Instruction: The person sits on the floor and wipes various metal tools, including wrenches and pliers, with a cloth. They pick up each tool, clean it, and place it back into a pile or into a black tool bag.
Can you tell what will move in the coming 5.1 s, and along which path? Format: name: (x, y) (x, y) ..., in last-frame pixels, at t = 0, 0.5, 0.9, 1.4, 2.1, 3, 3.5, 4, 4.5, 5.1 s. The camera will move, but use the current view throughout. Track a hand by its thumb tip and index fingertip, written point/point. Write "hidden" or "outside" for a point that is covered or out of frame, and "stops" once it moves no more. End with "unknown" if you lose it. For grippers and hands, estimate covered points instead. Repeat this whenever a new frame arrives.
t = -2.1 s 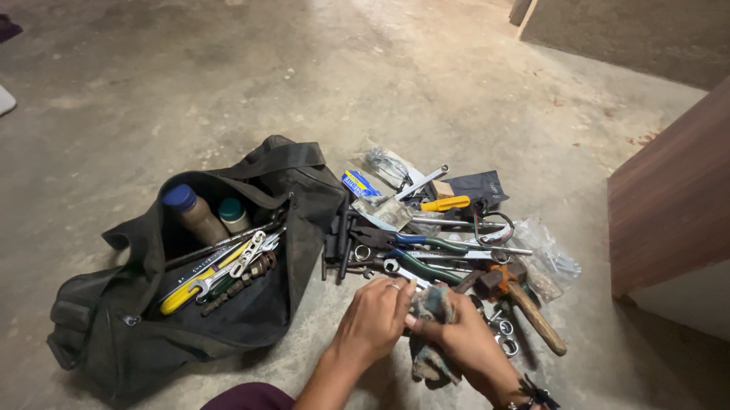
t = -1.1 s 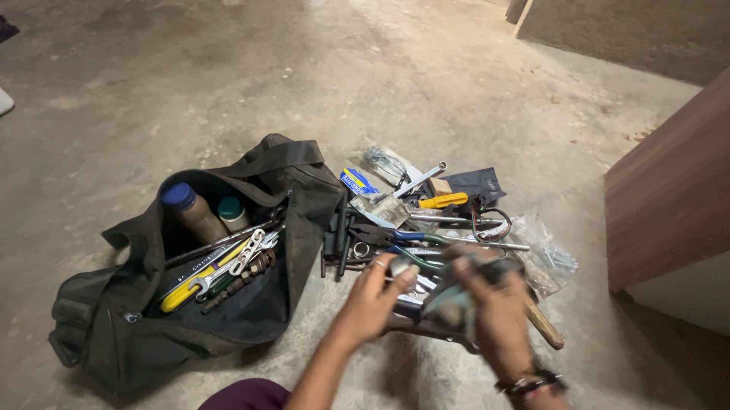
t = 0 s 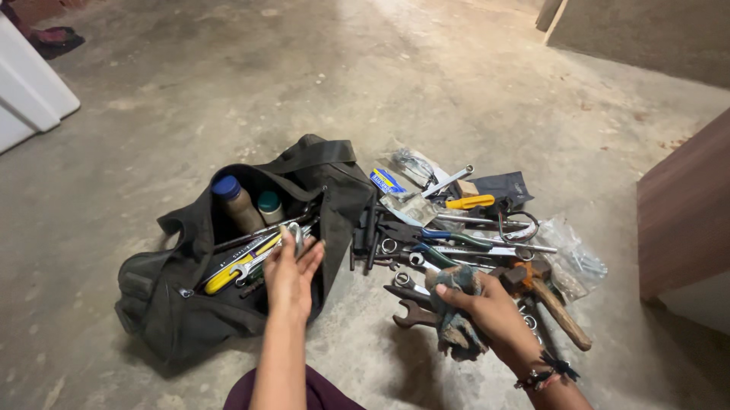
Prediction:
dirty blue-grey cloth: (459, 310) (475, 308) (504, 299) (536, 303) (472, 323) (480, 323) (441, 287) (489, 277) (534, 256) (463, 295)
long dark steel chisel: (411, 296) (411, 296) (411, 296) (411, 296) (472, 289) (475, 239) (455, 234) (515, 280) (578, 235) (502, 237)
left hand: (285, 231)/(297, 236) (388, 251)/(376, 234) (416, 291)/(416, 273) (448, 300)/(443, 294) (433, 282)/(430, 281) (426, 261)/(449, 276) (403, 252)/(430, 272) (456, 285)/(465, 322) (462, 279)/(487, 301) (445, 280)/(452, 295)
right hand: (442, 290)/(443, 287) (458, 286)/(459, 282) (491, 281)/(493, 278) (527, 284)/(526, 281) (466, 322)/(464, 304) (449, 297)/(450, 299) (446, 300)/(460, 241) (472, 261)/(473, 241) (564, 233)/(540, 227) (468, 268)/(462, 269)

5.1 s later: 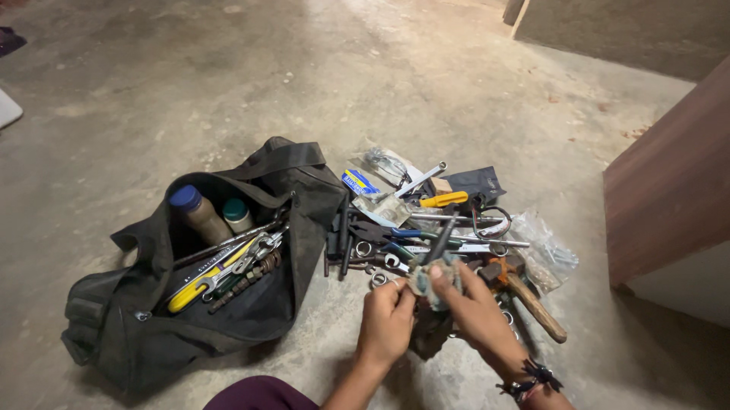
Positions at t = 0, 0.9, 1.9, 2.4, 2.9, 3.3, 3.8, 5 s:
dirty blue-grey cloth: (433, 296) (430, 320) (461, 348) (487, 279) (471, 342) (481, 280) (459, 338) (436, 296)
long dark steel chisel: (433, 260) (458, 283) (435, 311) (428, 311) (416, 312) (422, 297) (416, 303) (422, 319)
left hand: (415, 283)/(423, 297) (405, 269)/(424, 305) (445, 295)/(425, 283) (412, 265)/(420, 332) (435, 301)/(398, 322) (410, 270)/(403, 309) (415, 286)/(400, 307) (437, 272)/(409, 319)
right hand: (437, 269)/(432, 269) (425, 273)/(432, 286) (434, 329)/(448, 321) (440, 295)/(442, 281) (429, 329)/(436, 311) (504, 247)/(476, 245) (448, 258)/(435, 289) (415, 272)/(439, 289)

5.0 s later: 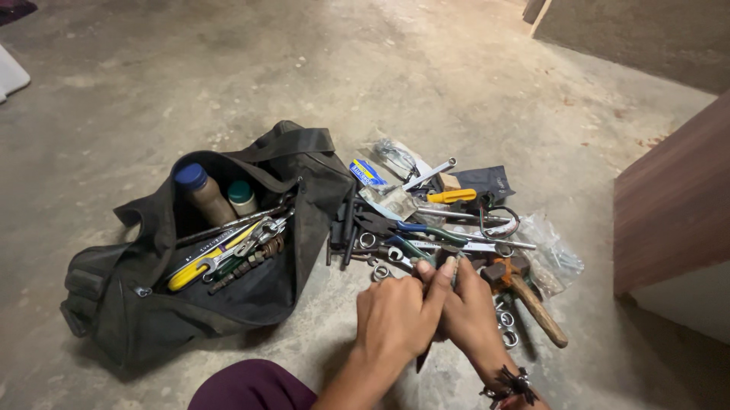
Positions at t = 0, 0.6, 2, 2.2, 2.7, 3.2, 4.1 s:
dirty blue-grey cloth: (445, 290) (429, 298) (448, 308) (443, 309) (444, 305) (466, 295) (499, 303)
long dark steel chisel: (431, 313) (413, 292) (331, 249) (249, 226) (223, 248) (245, 238) (249, 238)
left hand: (450, 267)/(417, 312) (425, 251)/(399, 276) (288, 221)/(302, 259) (189, 233)/(221, 257) (186, 246)/(207, 270) (228, 244)/(209, 250) (424, 289)/(418, 272)
right hand: (426, 265)/(448, 284) (413, 298)/(425, 276) (455, 248)/(438, 268) (455, 245)/(438, 262) (453, 246)/(436, 265) (482, 241)/(461, 258) (486, 287)/(504, 291)

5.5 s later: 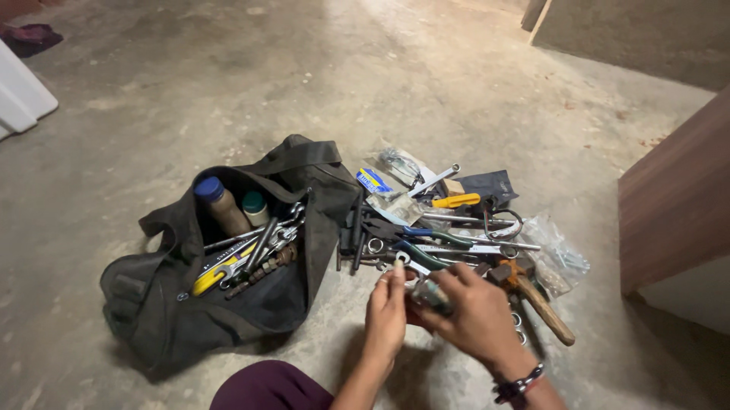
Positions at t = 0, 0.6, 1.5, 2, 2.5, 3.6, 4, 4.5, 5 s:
dirty blue-grey cloth: (431, 296) (413, 293) (443, 337) (446, 318) (420, 316) (417, 291) (413, 302) (438, 297) (433, 315)
small dark metal fitting: (408, 296) (393, 296) (410, 292) (400, 289) (392, 282) (398, 281) (395, 280) (396, 287) (404, 289)
left hand: (394, 271)/(413, 280) (378, 273)/(391, 284) (394, 263)/(396, 266) (395, 252)/(401, 271) (401, 265)/(393, 266) (384, 252)/(393, 270) (374, 257)/(384, 266) (370, 248)/(401, 261) (387, 254)/(408, 245)
right hand: (425, 315)/(433, 277) (418, 313)/(400, 283) (424, 287)/(424, 300) (448, 264)/(440, 288) (416, 291)/(416, 283) (417, 296)/(416, 272) (403, 298)/(430, 270) (435, 284)/(430, 269) (419, 294)/(411, 279)

